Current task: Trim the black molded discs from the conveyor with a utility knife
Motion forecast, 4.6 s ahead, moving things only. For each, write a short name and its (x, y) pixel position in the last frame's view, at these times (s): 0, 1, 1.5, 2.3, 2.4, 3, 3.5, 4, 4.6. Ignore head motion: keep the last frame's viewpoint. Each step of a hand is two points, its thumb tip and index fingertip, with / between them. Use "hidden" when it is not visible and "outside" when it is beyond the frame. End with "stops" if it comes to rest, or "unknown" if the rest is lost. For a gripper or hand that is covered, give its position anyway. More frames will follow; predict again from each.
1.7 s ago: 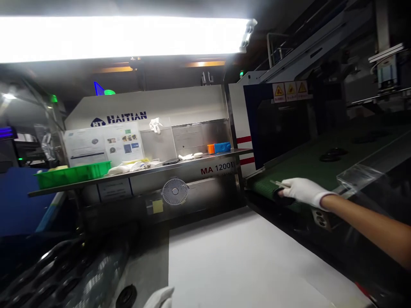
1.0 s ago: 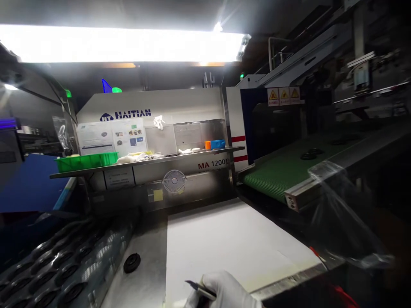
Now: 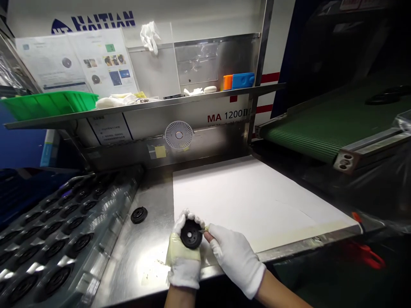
utility knife: (205, 231) (204, 238) (204, 238) (204, 238) (206, 236) (205, 237) (205, 236) (204, 235) (200, 241)
left hand: (186, 216)/(187, 214) (188, 210)/(187, 210) (188, 212)/(187, 211) (190, 215)/(191, 207) (190, 216)/(191, 208) (187, 213)/(189, 210) (188, 212)/(188, 209) (187, 215)/(188, 208) (185, 213)/(184, 210)
right hand: (208, 233)/(210, 243) (204, 237)/(206, 244) (206, 241)/(206, 246) (206, 239)/(206, 245) (208, 238)/(206, 241) (208, 240)/(206, 245) (209, 240)/(206, 244) (207, 241)/(205, 245) (203, 243)/(202, 250)

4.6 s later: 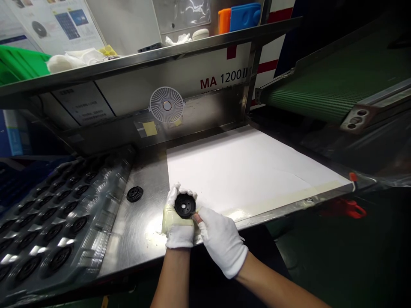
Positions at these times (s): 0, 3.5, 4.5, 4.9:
black molded disc: (185, 205) (196, 214) (206, 239) (203, 237)
utility knife: (196, 213) (293, 230) (251, 215) (249, 215)
left hand: (178, 189)/(178, 186) (189, 200)/(201, 198) (194, 212)/(218, 221) (191, 214)/(213, 218)
right hand: (198, 215)/(198, 220) (251, 216)/(244, 213) (216, 222)/(225, 240) (218, 223)/(226, 240)

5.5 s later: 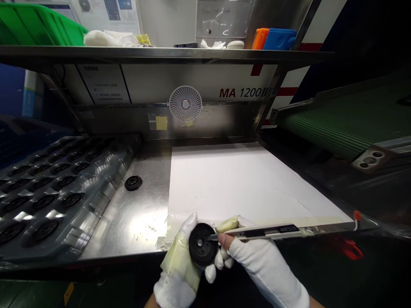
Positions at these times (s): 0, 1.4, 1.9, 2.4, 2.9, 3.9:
utility knife: (257, 233) (253, 232) (256, 234) (271, 229) (256, 236) (254, 228)
left hand: (192, 216)/(218, 239) (197, 219)/(225, 257) (196, 218)/(224, 253) (199, 220)/(211, 217) (212, 236)/(210, 228) (219, 260)/(220, 242)
right hand: (222, 230)/(226, 262) (222, 232)/(225, 268) (224, 231)/(226, 268) (239, 221)/(243, 243) (233, 228)/(239, 256) (230, 233)/(239, 255)

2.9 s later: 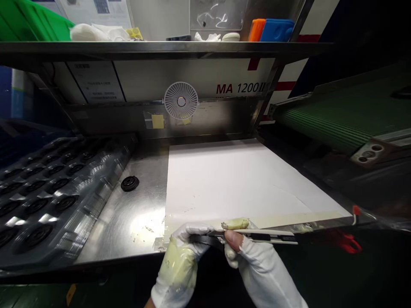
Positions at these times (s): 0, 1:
black molded disc: (204, 240) (206, 249)
utility knife: (254, 236) (251, 228)
left hand: (210, 236)/(207, 228) (217, 261)/(218, 243)

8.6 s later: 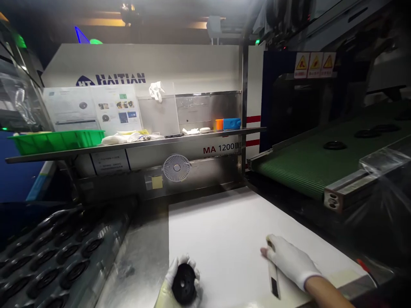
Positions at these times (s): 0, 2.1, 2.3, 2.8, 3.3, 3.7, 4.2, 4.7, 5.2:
black molded disc: (184, 284) hidden hidden hidden hidden hidden (163, 233) (177, 257) (183, 264)
utility knife: (272, 269) hidden (241, 226) (241, 226) (241, 226) (241, 226) (276, 263) (203, 254) (199, 254)
smartphone: (172, 135) (175, 192) (178, 195) (180, 191) (174, 135) stops
left hand: (181, 256)/(185, 256) (166, 219)/(168, 222) (168, 220)/(169, 223) (167, 220)/(168, 223) (167, 220)/(168, 223) (166, 222)/(166, 222) (164, 219)/(167, 218) (175, 234)/(177, 236) (182, 242)/(183, 242)
right hand: (263, 244)/(265, 242) (186, 185)/(172, 188) (189, 188)/(174, 193) (190, 187)/(179, 188) (179, 140)/(175, 131) (187, 143)/(187, 147) (278, 262)/(270, 254) (206, 255)/(213, 273) (200, 259)/(202, 270)

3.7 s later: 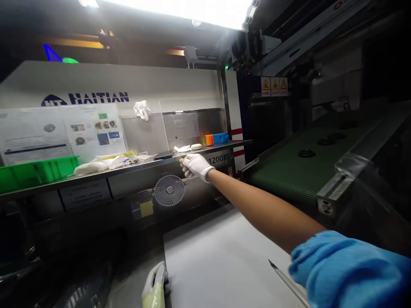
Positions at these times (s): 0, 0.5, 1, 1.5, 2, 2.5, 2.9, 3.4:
black molded disc: hidden (162, 284) outside outside outside outside outside outside
utility knife: (289, 283) (303, 300) outside outside outside outside outside outside
left hand: (164, 264)/(163, 264) (162, 262)/(165, 259) (181, 288)/(185, 291) (192, 299)/(193, 299) (190, 297)/(192, 299) outside/(191, 290) (187, 299)/(185, 298) (188, 298)/(187, 300)
right hand: (181, 163)/(182, 168) (298, 291)/(286, 282) outside outside outside outside outside outside

